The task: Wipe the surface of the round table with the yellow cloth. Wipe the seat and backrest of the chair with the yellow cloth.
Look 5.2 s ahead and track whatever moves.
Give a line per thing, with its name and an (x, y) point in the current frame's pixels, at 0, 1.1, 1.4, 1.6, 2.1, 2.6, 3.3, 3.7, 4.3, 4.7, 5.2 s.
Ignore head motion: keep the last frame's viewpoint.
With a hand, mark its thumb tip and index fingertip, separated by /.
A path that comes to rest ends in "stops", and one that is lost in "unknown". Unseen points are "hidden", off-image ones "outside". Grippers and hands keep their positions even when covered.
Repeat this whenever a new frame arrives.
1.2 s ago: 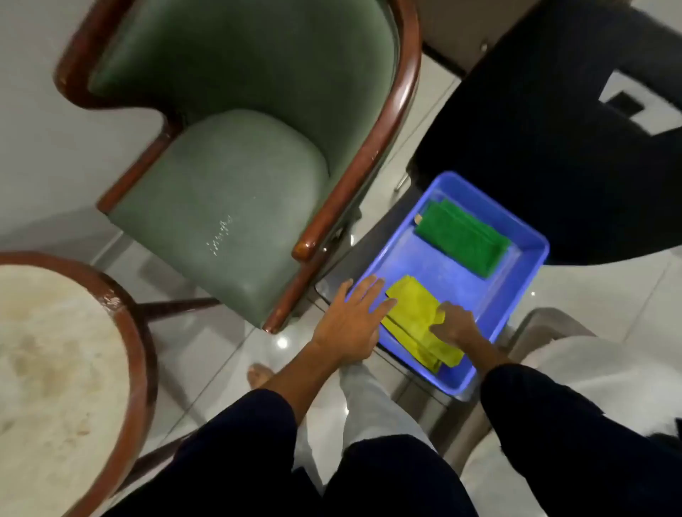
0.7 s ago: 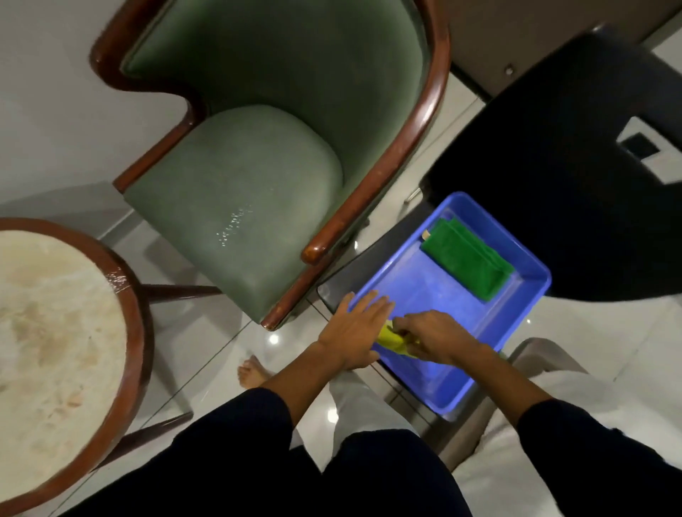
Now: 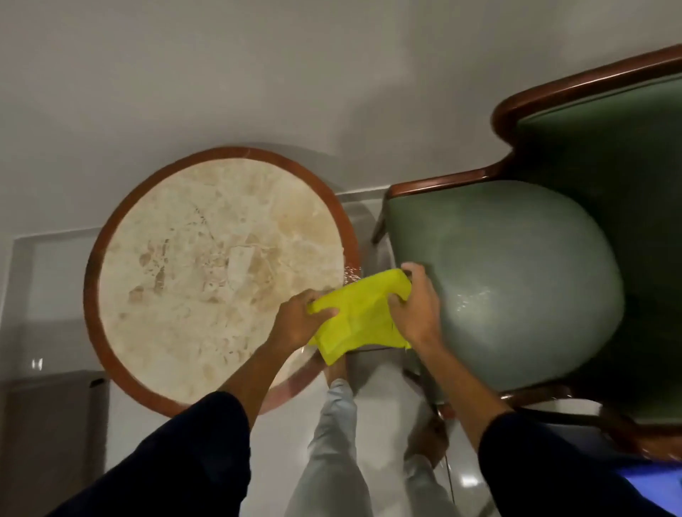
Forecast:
yellow cloth: (361, 313) (239, 213) (220, 275) (239, 268) (307, 245) (405, 186) (388, 213) (377, 266) (377, 253) (549, 201) (664, 115)
left hand: (343, 309)/(328, 302) (181, 255)/(170, 243) (179, 240)/(187, 244) (217, 269)/(211, 266) (289, 269)/(276, 254) (322, 215)/(318, 194) (343, 220)/(343, 208) (343, 239)/(339, 235) (363, 262)/(351, 258) (509, 200)/(502, 163) (484, 131)/(492, 61)
right hand: (388, 301)/(400, 274) (218, 226)/(228, 205) (219, 301)/(211, 270) (241, 282)/(273, 270) (331, 247)/(350, 223) (390, 186)/(413, 171) (387, 213)/(399, 199) (368, 256)/(394, 256) (402, 248)/(413, 241) (546, 203)/(608, 181) (646, 106)/outside

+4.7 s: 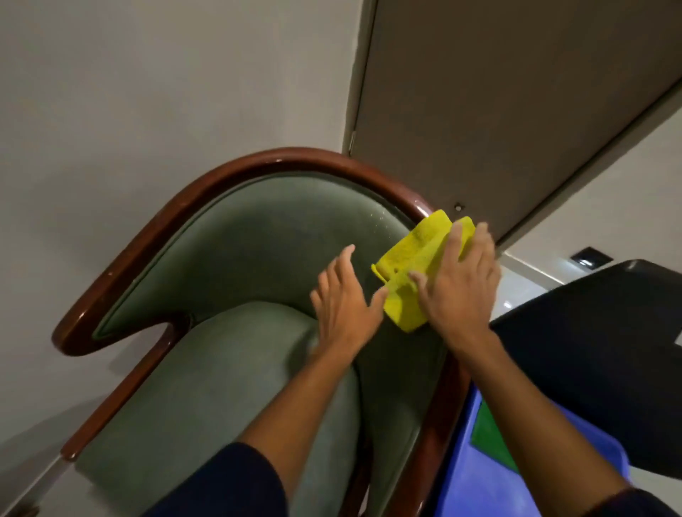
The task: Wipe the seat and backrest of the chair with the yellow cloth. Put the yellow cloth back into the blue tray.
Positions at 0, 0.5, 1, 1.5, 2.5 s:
yellow cloth: (422, 267) (476, 137) (306, 135) (434, 263) outside
left hand: (381, 287)/(349, 245) (308, 213)/(267, 133) (234, 200)/(179, 127) (338, 317)/(316, 300) outside/(516, 462)
right hand: (420, 270)/(465, 224) (455, 134)/(483, 91) (316, 153)/(303, 117) (450, 254)/(450, 247) outside

